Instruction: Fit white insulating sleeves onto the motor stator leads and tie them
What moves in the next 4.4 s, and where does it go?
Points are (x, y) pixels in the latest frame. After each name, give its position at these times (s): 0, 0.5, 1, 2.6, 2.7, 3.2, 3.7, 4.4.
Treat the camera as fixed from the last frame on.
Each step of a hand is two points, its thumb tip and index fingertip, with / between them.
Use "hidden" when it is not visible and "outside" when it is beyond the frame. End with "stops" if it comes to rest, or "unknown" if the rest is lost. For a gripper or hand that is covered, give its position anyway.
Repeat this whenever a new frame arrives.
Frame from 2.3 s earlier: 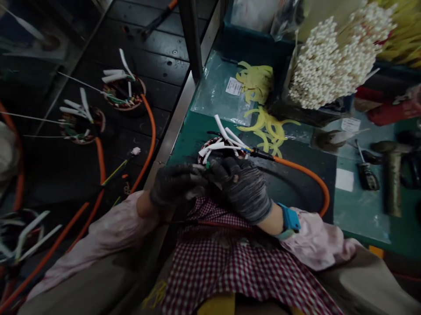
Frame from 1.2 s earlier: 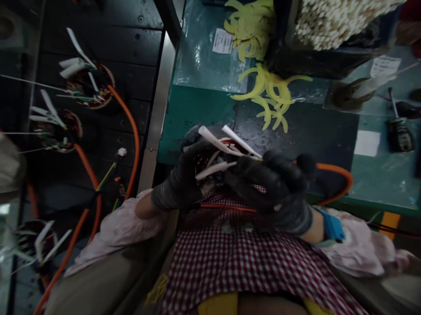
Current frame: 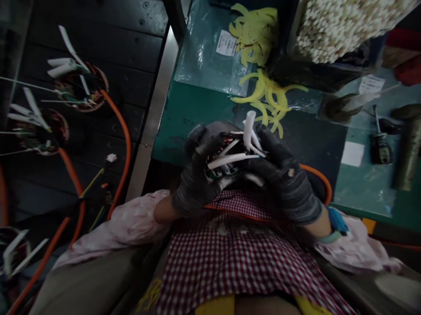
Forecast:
motor stator with white sleeves and orange cable: (229, 157) (241, 152) (218, 130) (223, 129) (224, 129) (223, 128) stops
thin white cable tie: hidden hidden hidden (235, 175) (237, 174) (265, 157) (250, 153) (233, 148)
left hand: (236, 175)/(221, 136) (237, 169)/(252, 134) (222, 146)/(220, 94) (231, 151)/(226, 145) stops
right hand: (241, 162)/(244, 129) (246, 158)/(249, 130) (229, 135)/(215, 131) (261, 194)/(234, 183) (261, 194)/(236, 183) (304, 155)/(291, 172) unknown

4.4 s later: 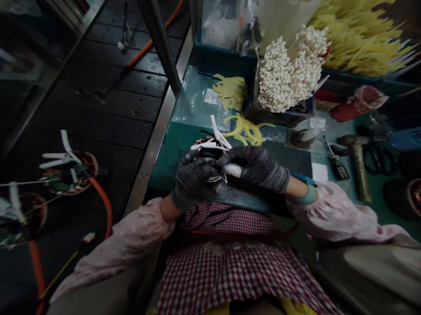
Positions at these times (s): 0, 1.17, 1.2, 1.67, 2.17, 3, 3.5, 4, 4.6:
left hand: (220, 176)/(218, 174) (223, 177)/(220, 172) (222, 177)/(220, 173) (223, 174)/(221, 171) (188, 170)/(207, 173) (217, 170)/(210, 171) (215, 175)/(207, 168) stops
right hand: (221, 170)/(217, 166) (224, 178)/(218, 177) (224, 179)/(218, 178) (207, 158)/(202, 164) (209, 152)/(201, 142) (303, 97)/(308, 97) unknown

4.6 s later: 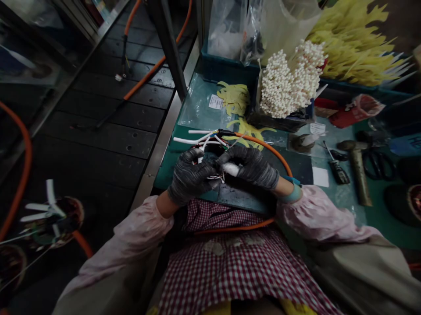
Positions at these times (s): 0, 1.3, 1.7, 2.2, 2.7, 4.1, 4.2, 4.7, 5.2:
motor stator with white sleeves and orange cable: (210, 160) (212, 156) (211, 152) (215, 171) (220, 173) (235, 162) (231, 165) (227, 167) (232, 163)
thin white cable tie: hidden (234, 141) (242, 164) (252, 194) (262, 193) (265, 180) (262, 183) (259, 183) (251, 192)
thin white cable tie: (218, 177) hidden hidden (220, 210) (225, 210) (235, 200) (233, 203) (227, 203) (206, 207)
small white glue bottle with long nozzle: (309, 140) (312, 139) (331, 135) (230, 198) (237, 197) (246, 191) (239, 193) (293, 178) hidden
left hand: (215, 176)/(212, 170) (197, 162)/(200, 154) (213, 143)/(207, 134) (212, 181)/(212, 163) (214, 181)/(219, 167) (233, 158)/(240, 146) (227, 162)/(232, 149) (219, 169)/(226, 144) (230, 172)/(234, 140)
right hand: (220, 167)/(216, 164) (306, 140)/(313, 140) (310, 141)/(308, 135) (227, 201)/(224, 187) (229, 199)/(225, 190) (243, 193)/(235, 183) (235, 195)/(228, 185) (289, 178)/(280, 165) (346, 148)/(354, 127)

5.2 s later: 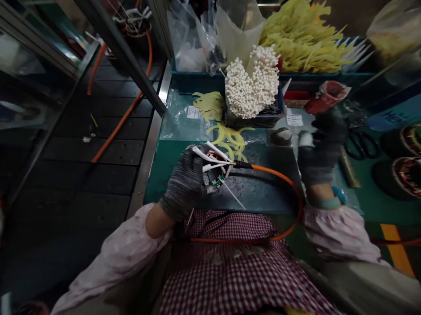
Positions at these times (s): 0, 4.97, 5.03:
motor stator with white sleeves and orange cable: (212, 169) (33, 137) (33, 137)
motor stator with white sleeves and orange cable: hidden (172, 167) (162, 170)
left hand: (213, 177)/(208, 148) (167, 158)/(172, 152) (154, 145)/(165, 136)
right hand: (311, 137)/(316, 116) (189, 188)/(172, 167) (175, 191)/(161, 164)

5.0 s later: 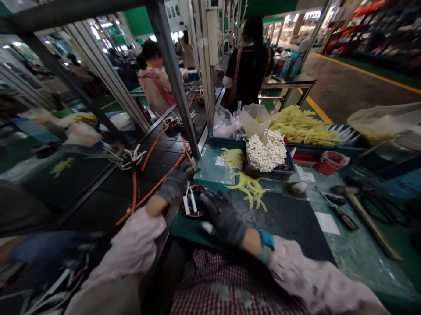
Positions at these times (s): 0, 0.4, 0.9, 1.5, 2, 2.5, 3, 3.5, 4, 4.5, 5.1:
motor stator with white sleeves and orange cable: (195, 202) (223, 222) (235, 210) (236, 212) (235, 215) (228, 217) (232, 215) (234, 215) stops
green curved circuit board: hidden hidden hidden hidden hidden hidden (260, 227) (261, 213) (254, 217) (253, 209) (251, 213)
left hand: (190, 181)/(198, 176) (181, 176)/(176, 167) unknown
right hand: (201, 224)/(196, 197) (215, 248)/(212, 215) (259, 268)/(242, 249) (244, 226)/(240, 222) (259, 226)/(253, 211) (257, 210)/(246, 202) (263, 243)/(259, 237) (263, 211)/(258, 207) (255, 217)/(249, 212) (259, 207)/(251, 204) (254, 219)/(249, 212)

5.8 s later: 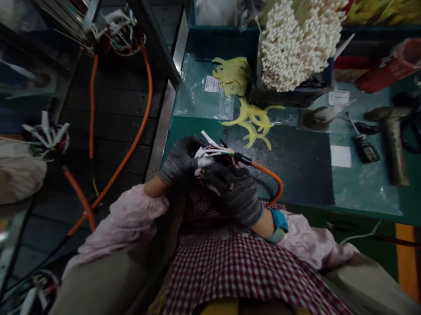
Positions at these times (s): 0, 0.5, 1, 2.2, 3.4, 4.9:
motor stator with white sleeves and orange cable: (216, 166) (214, 176) (220, 176) (233, 169) (221, 155) (220, 154)
left hand: (216, 159)/(206, 149) (212, 200)/(198, 166) (217, 192)/(207, 162) (227, 184)/(232, 150) (220, 174)/(221, 137) (225, 173)/(223, 167)
right hand: (207, 179)/(201, 173) (211, 190)/(204, 189) (225, 179)/(226, 156) (239, 180)/(234, 171) (225, 162)/(223, 161) (359, 120)/(357, 131)

